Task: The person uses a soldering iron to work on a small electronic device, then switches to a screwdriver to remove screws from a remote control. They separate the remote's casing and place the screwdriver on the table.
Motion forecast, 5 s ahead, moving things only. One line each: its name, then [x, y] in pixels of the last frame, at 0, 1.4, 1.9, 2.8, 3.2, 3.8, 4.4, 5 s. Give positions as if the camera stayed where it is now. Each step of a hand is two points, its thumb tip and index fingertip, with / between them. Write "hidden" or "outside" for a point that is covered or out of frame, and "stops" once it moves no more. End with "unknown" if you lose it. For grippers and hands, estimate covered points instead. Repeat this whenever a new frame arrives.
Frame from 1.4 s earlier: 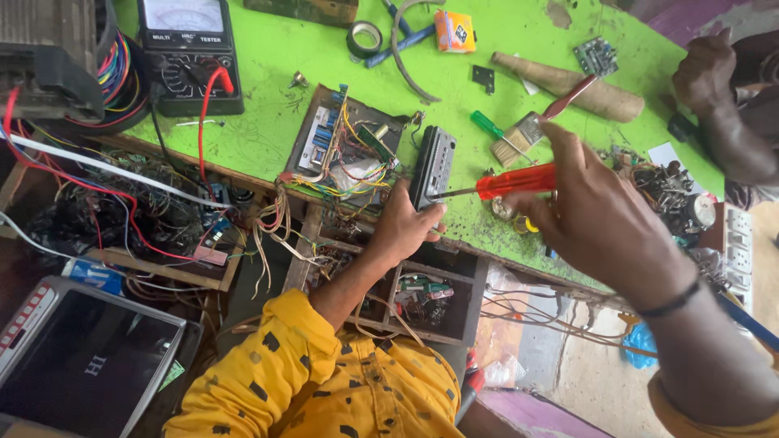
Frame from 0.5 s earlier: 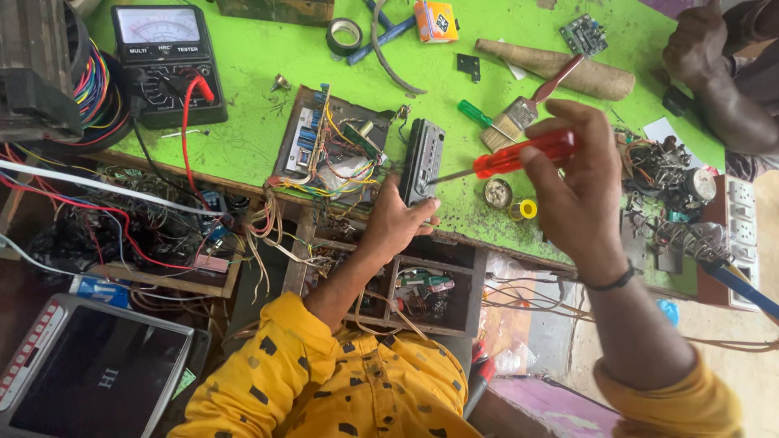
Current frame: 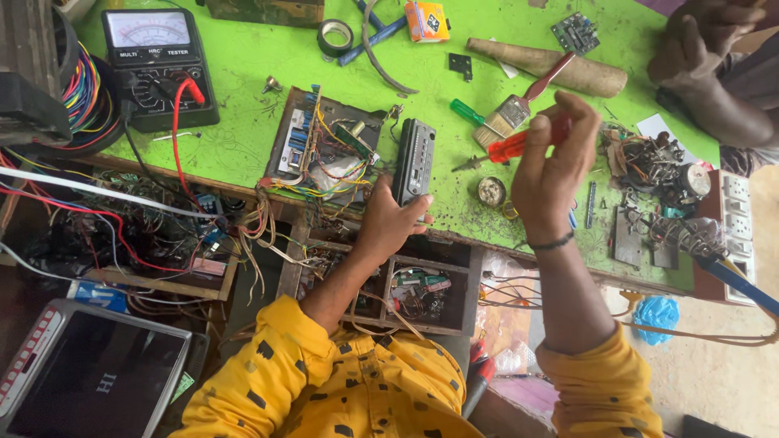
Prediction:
red-handled screwdriver: [514, 146] [485, 133] [478, 119] [483, 130] [480, 139] [482, 138] [520, 137] [501, 129]
black and grey plastic front panel casing: [411, 162] [395, 195] [398, 195] [401, 191] stops
narrow black player module with circuit board: [421, 162] [406, 195] [409, 196] [411, 191] stops
left hand: [428, 197]/[412, 187] [403, 228]/[390, 218] [405, 228]/[392, 218] [408, 222]/[398, 212] stops
right hand: [548, 116]/[558, 99] [538, 101]/[508, 102] [490, 81]/[510, 93] [479, 129]/[485, 91] [487, 130]/[508, 114] [474, 135]/[487, 121] [554, 151]/[538, 139] [519, 143]/[516, 127]

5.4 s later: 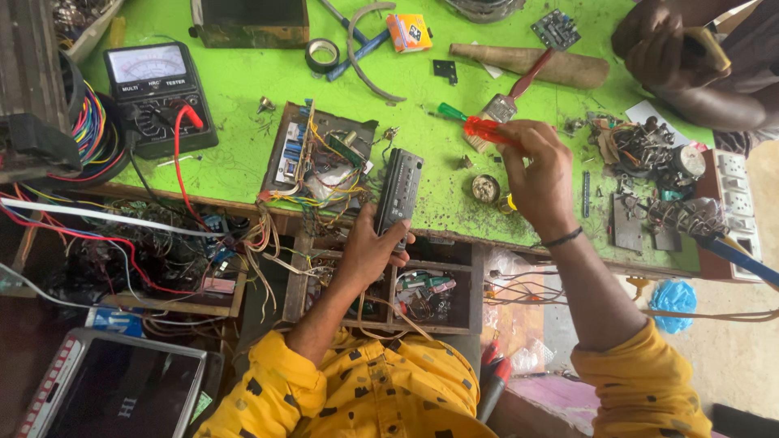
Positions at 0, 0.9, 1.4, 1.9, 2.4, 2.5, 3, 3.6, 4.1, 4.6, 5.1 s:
red-handled screwdriver: [484, 129] [559, 166] [569, 143] stops
black and grey plastic front panel casing: [397, 193] [398, 189] [396, 185] [400, 172] [375, 185] [371, 186] [381, 182] [379, 155] [371, 161] [371, 161] [377, 185]
narrow black player module with circuit board: [407, 193] [405, 186] [411, 184] [415, 182] [420, 181] [421, 176] [410, 171] [410, 180] [410, 187] [408, 192] [413, 212]
left hand: [405, 222]/[396, 214] [402, 226]/[397, 213] [404, 227]/[379, 202] [404, 173]/[385, 147] [389, 168]/[369, 149] [381, 170]/[365, 154] [400, 182]/[392, 140] [396, 189]/[385, 181] [405, 206]/[397, 201] [400, 209]/[392, 204] [379, 217]/[344, 178]
right hand: [504, 148]/[499, 133] [560, 190]/[569, 176] [415, 196]/[423, 168] [387, 203]/[417, 157] [395, 197]/[398, 189] [413, 192]/[418, 184] [405, 200]/[407, 177] [391, 216]/[403, 178] [395, 211]/[391, 193] [389, 216]/[387, 196] [401, 219]/[430, 192]

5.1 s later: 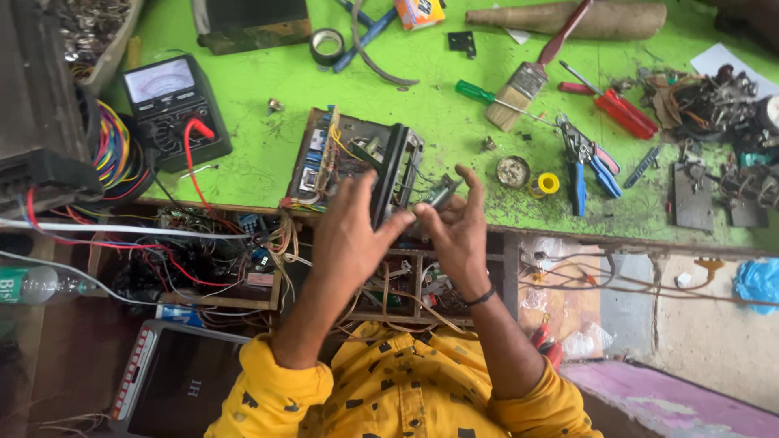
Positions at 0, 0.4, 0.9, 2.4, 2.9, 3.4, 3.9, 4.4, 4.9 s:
left hand: [402, 207]/[364, 169] [393, 200]/[378, 165] [396, 196]/[383, 172] [424, 366]/[419, 334] [433, 335]/[427, 321] [444, 210]/[437, 188] [435, 204]/[426, 200] stops
right hand: [426, 207]/[457, 175] [446, 145]/[443, 128] [444, 155]/[449, 141] [462, 189]/[461, 169] [461, 192]/[464, 170] [459, 200]/[466, 176] [448, 206]/[455, 184] [445, 207]/[453, 185] [566, 260]/[586, 239]

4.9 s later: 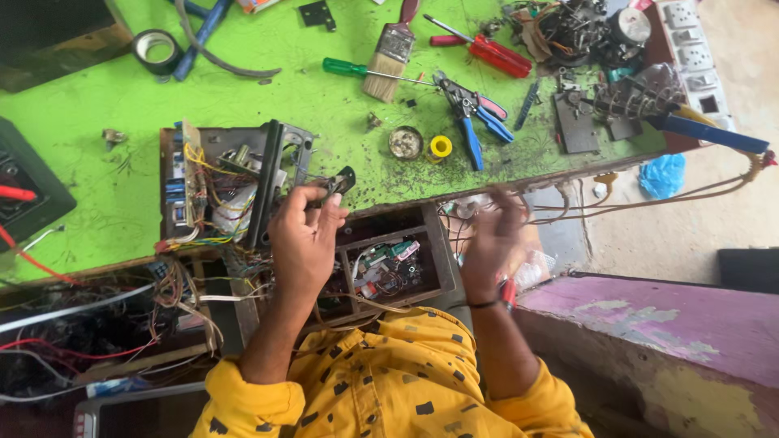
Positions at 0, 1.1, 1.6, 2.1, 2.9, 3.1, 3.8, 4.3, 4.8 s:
narrow black player module with circuit board: [331, 187] [337, 183] [347, 185] [347, 184] [346, 185] [346, 186] [335, 190] stops
left hand: [337, 197]/[330, 198] [316, 236]/[301, 203] outside outside [166, 347]/[162, 336] [320, 268]/[308, 247] [341, 193]/[330, 188] [337, 193]/[333, 192] [335, 199]/[330, 199]
right hand: [484, 210]/[496, 184] [357, 180]/[351, 149] [375, 180]/[373, 153] [377, 178]/[377, 150] [373, 180]/[374, 149] [375, 181]/[377, 147] [354, 199]/[354, 167] [356, 196]/[357, 162] [644, 178]/[633, 164]

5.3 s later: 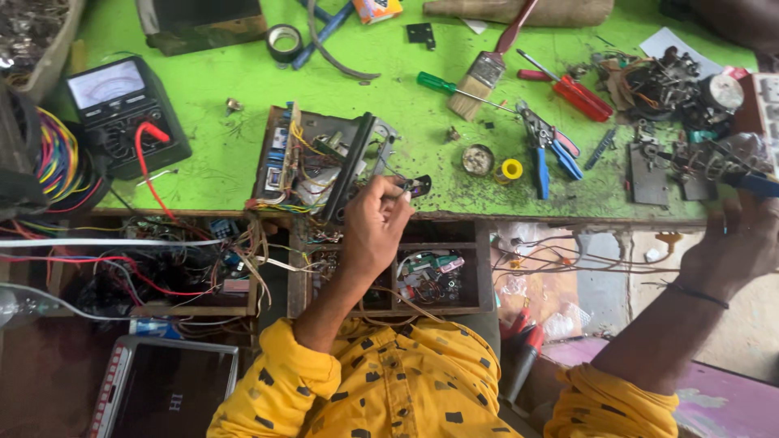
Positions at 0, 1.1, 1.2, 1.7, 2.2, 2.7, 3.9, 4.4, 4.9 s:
left hand: [409, 195]/[400, 197] [399, 201]/[389, 196] [401, 197]/[390, 191] [452, 389]/[449, 370] [297, 295]/[291, 296] [308, 286]/[301, 273] [326, 291]/[318, 284] [327, 289]/[320, 289] [325, 290]/[319, 280]
right hand: outside/[775, 180] [413, 204]/[416, 172] [414, 203]/[417, 175] [444, 179]/[449, 162] [366, 286]/[366, 269] [339, 280]/[339, 274] [338, 229]/[342, 236] [352, 269]/[359, 237] [342, 296]/[334, 278]

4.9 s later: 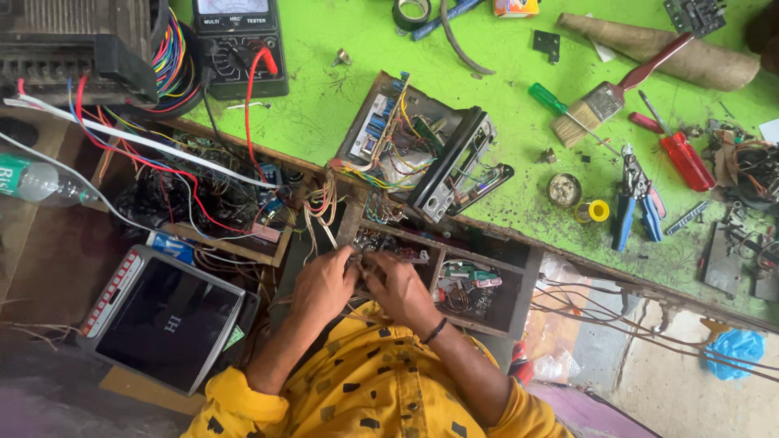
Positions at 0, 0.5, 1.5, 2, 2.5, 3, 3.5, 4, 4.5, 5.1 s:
right hand: [371, 276]/[367, 256] [367, 281]/[365, 262] [377, 289]/[395, 262] [630, 214]/[711, 206] [527, 213]/[525, 204] [525, 210]/[524, 203] [525, 213]/[523, 206] stops

